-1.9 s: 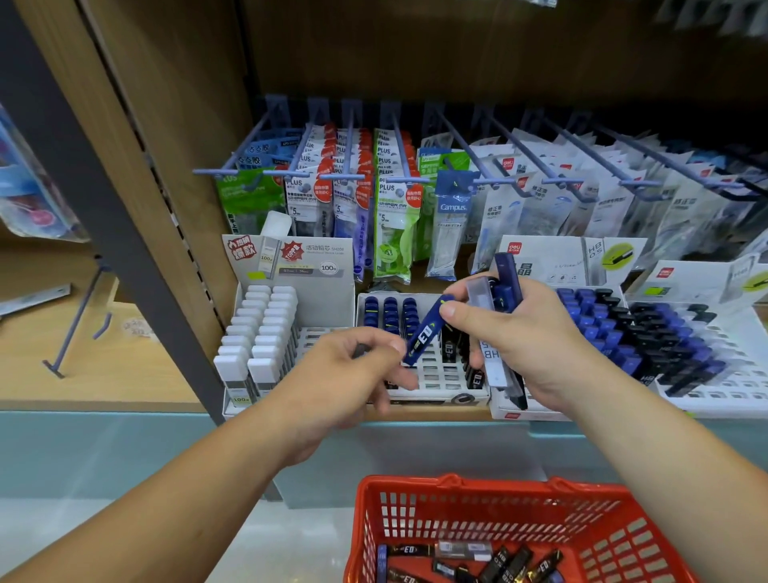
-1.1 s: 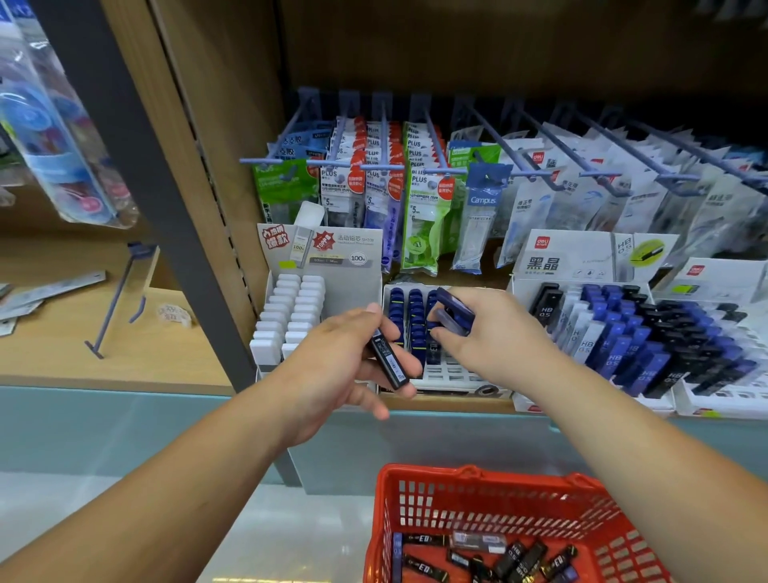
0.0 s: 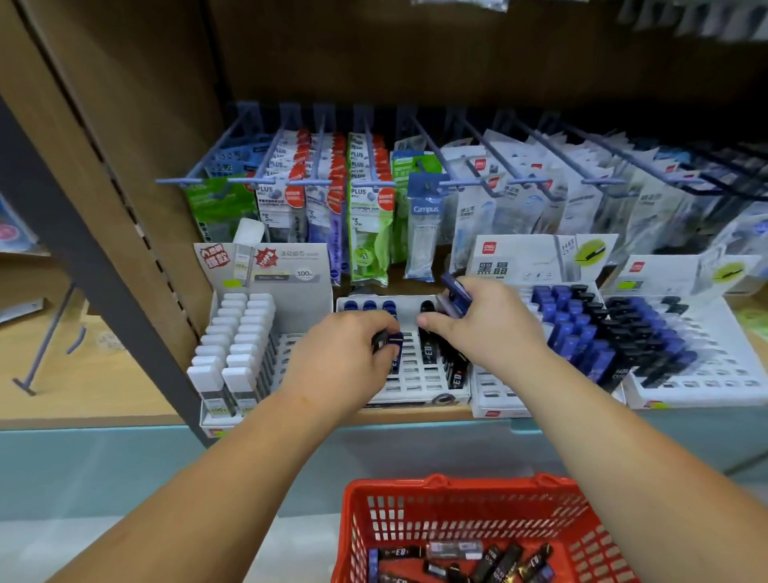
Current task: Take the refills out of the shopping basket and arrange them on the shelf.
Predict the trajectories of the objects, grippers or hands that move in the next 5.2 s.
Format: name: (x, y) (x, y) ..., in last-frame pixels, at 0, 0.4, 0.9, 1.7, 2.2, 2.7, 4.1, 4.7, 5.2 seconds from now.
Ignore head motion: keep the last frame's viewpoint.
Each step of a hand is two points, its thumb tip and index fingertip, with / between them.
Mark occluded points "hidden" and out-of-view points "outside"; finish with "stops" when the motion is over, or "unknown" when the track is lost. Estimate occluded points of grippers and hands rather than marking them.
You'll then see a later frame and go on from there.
bunch of assorted refill cases: (455, 296) (464, 302) (548, 327) (680, 410) (649, 387) (674, 390) (683, 371) (672, 393) (684, 401)
black HB refill case: (379, 340) (380, 344) (463, 390) (598, 424) (516, 375) (522, 339) (615, 402) (604, 392) (572, 392)
translucent white HB refill case: hidden hidden (530, 345) (676, 411) (586, 362) (552, 352) (581, 353) (581, 353) hidden
translucent white HB refill case: hidden hidden hidden hidden hidden hidden (678, 373) (661, 357) (637, 365)
black HB refill case: hidden hidden hidden hidden hidden hidden hidden (660, 430) (685, 448)
left hand: (394, 338)/(402, 323) (392, 338)/(397, 334) (531, 394)/(499, 397) (640, 415)/(632, 446) (551, 379)/(553, 406) (545, 338)/(559, 315) (679, 413)/(646, 404) (636, 385)/(606, 408) (603, 407)/(585, 397)
right hand: (416, 312)/(454, 316) (427, 327)/(461, 320) (503, 279)/(507, 294) (658, 339)/(656, 352) (592, 323)/(591, 338) (624, 325)/(624, 347) (691, 300)/(650, 330) (660, 318)/(634, 354) (620, 348)/(633, 354)

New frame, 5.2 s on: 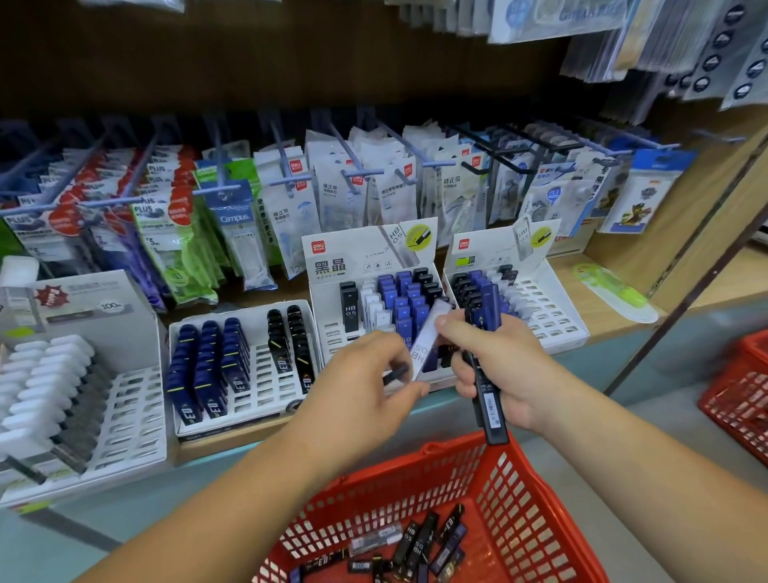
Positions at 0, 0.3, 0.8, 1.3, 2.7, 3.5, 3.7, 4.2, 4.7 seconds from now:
bunch of assorted refill cases: (486, 361) (479, 361) (479, 368) (477, 365) (483, 339) (429, 316) (427, 311) (440, 309) (457, 302)
black HB refill case: (394, 374) (355, 345) (356, 336) (372, 343) (381, 381) (324, 293) (329, 298) (328, 297) (362, 314)
translucent white HB refill case: (428, 338) (414, 325) (385, 355) stops
black HB refill case: hidden hidden hidden hidden (422, 366) (344, 309) (350, 310) (348, 316) hidden
black HB refill case: (490, 403) (484, 402) (482, 406) (474, 387) (492, 399) (414, 363) (402, 350) (411, 342) (420, 325)
left hand: (423, 381)/(402, 376) (388, 347)/(385, 337) (372, 335)/(381, 327) (383, 345)/(397, 333) (419, 382)/(408, 400) (346, 294)/(344, 266) (345, 297)/(350, 279) (339, 304)/(342, 289) (400, 307)/(389, 327)
right hand: (434, 323)/(445, 327) (431, 314)/(435, 325) (437, 304)/(438, 332) (465, 285)/(463, 323) (430, 341)/(432, 328) (399, 272)/(403, 284) (408, 264)/(402, 282) (427, 259)/(416, 278) (446, 256)/(434, 271)

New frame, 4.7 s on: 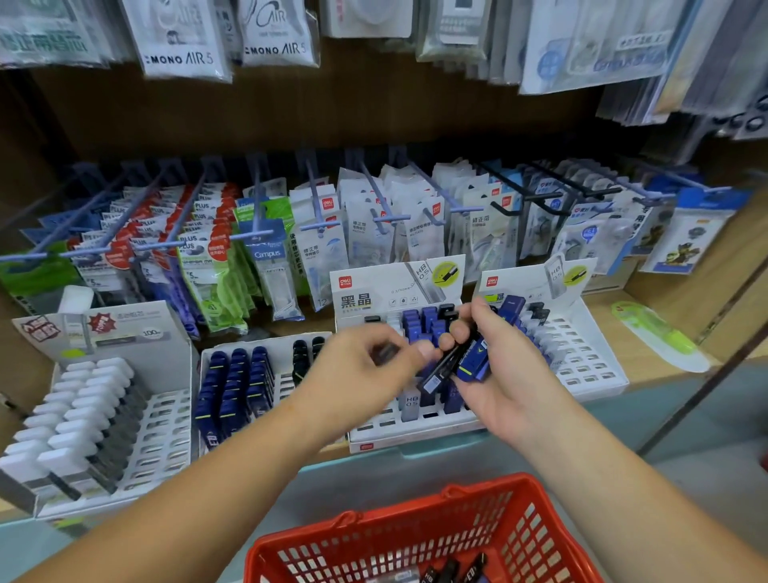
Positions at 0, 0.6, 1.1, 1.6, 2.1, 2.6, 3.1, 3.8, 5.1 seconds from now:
bunch of assorted refill cases: (482, 346) (489, 344) (451, 377) (462, 397) (461, 332) (411, 333) (397, 331) (373, 300) (403, 389)
black HB refill case: (384, 353) (376, 356) (357, 333) (319, 323) (314, 361) (288, 363) (300, 364) (293, 355) (300, 346)
black HB refill case: (443, 368) (413, 343) (373, 322) (336, 313) (333, 353) (303, 361) (314, 364) (308, 355) (318, 345)
violet-blue HB refill case: hidden (501, 319) (445, 354) (400, 340) (386, 348) (377, 361) (373, 359) (344, 328) hidden
left hand: (423, 349)/(410, 368) (403, 360)/(401, 358) (389, 342)/(381, 341) (363, 319)/(354, 339) (355, 363)/(343, 379) (319, 364)/(318, 377) (326, 373)/(335, 360) (317, 364)/(326, 354) (355, 345)/(348, 365)
right hand: (472, 298)/(458, 313) (461, 306)/(445, 319) (400, 379)/(413, 399) (409, 379)/(420, 399) (417, 329)/(414, 333) (383, 346)/(382, 334) (373, 341)/(372, 336) (352, 316)/(351, 308) (379, 331)/(366, 393)

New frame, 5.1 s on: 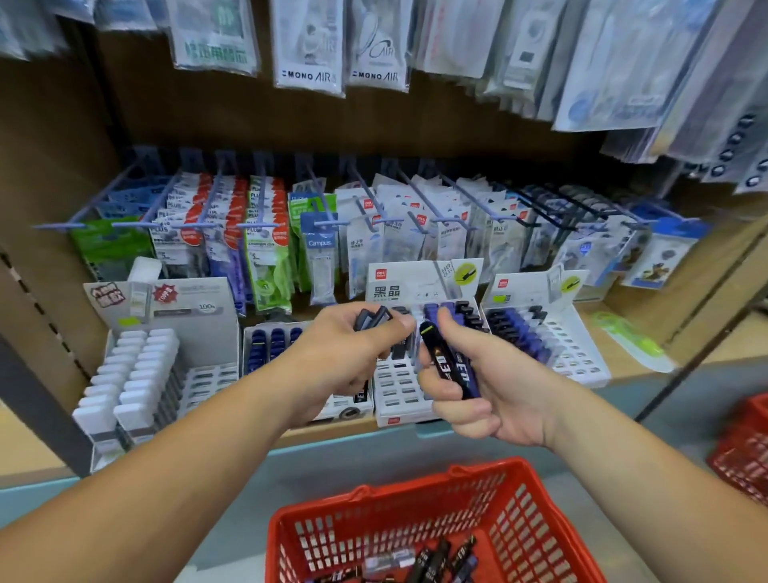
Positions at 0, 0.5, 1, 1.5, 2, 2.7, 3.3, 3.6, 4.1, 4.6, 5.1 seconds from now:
black HB refill case: (364, 320) (277, 316) (293, 327) (320, 340) (327, 343) (252, 327) (229, 336) (248, 339) (233, 354) (216, 370) (250, 349)
black HB refill case: (379, 320) (294, 317) (303, 330) (327, 345) (335, 346) (267, 327) (241, 338) (262, 339) (254, 354) (246, 357) (289, 348)
black ED refill case: (440, 356) (345, 349) (328, 361) (337, 370) stops
navy ED refill case: (463, 367) (403, 356) (389, 373) (391, 358) (386, 356) (309, 355) (324, 347) (311, 355) (309, 374) (292, 384) (298, 386)
left hand: (410, 322)/(406, 338) (324, 328)/(318, 330) (316, 336)/(314, 341) (331, 349)/(332, 351) (338, 353)/(336, 355) (296, 333)/(283, 347) (258, 348)/(260, 353) (285, 348)/(285, 353) (257, 380)/(266, 369) (248, 373)/(250, 374) (274, 368)/(272, 370)
right hand: (435, 310)/(420, 362) (358, 356)/(363, 378) (380, 341)/(363, 358) (386, 349)/(380, 345) (386, 369)/(385, 352) (339, 369)/(334, 347) (352, 334)/(352, 346) (340, 342)/(343, 351) (323, 357)/(324, 360) (300, 372)/(296, 371) (340, 381)/(320, 352)

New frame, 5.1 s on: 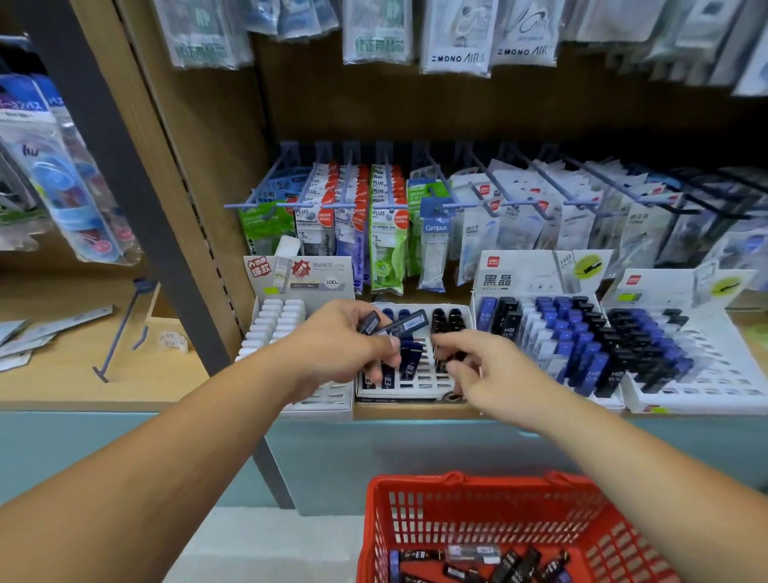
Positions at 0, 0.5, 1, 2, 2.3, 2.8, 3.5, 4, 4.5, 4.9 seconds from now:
black HB refill case: (370, 323) (346, 334) (425, 324) (694, 389) (673, 386) (608, 365) (688, 302) (684, 330) stops
black HB refill case: (404, 326) (380, 335) (467, 345) outside outside (744, 334) (756, 333) (747, 329) (710, 337) (696, 338)
left hand: (390, 342)/(387, 344) (363, 350)/(363, 352) (459, 358)/(461, 348) (679, 418)/(708, 406) (678, 425)/(691, 416) (631, 364)/(628, 332) (683, 291)/(697, 286) (683, 322)/(698, 323) (680, 314)/(686, 319) (678, 331)/(672, 320)
right hand: (448, 363)/(430, 334) (410, 368)/(405, 335) (481, 357)/(478, 360) outside outside/(755, 420) (734, 343)/(733, 316) (742, 332)/(756, 323) (733, 328)/(744, 325) (701, 338)/(710, 322) (696, 339)/(696, 316)

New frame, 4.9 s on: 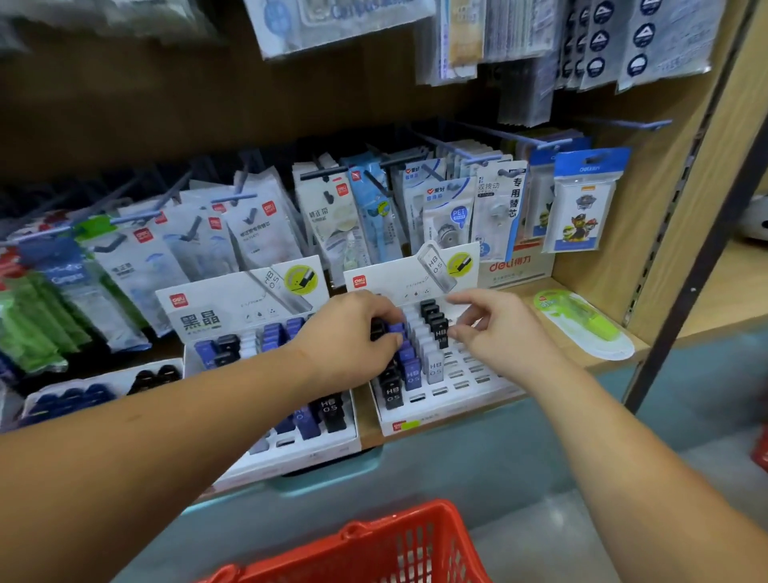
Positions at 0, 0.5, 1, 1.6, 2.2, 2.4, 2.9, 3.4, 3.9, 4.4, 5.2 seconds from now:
left hand: (399, 330)/(401, 316) outside/(296, 559) outside outside outside outside outside outside outside outside outside
right hand: (448, 328)/(443, 304) (344, 574)/outside outside outside outside outside outside outside outside outside outside

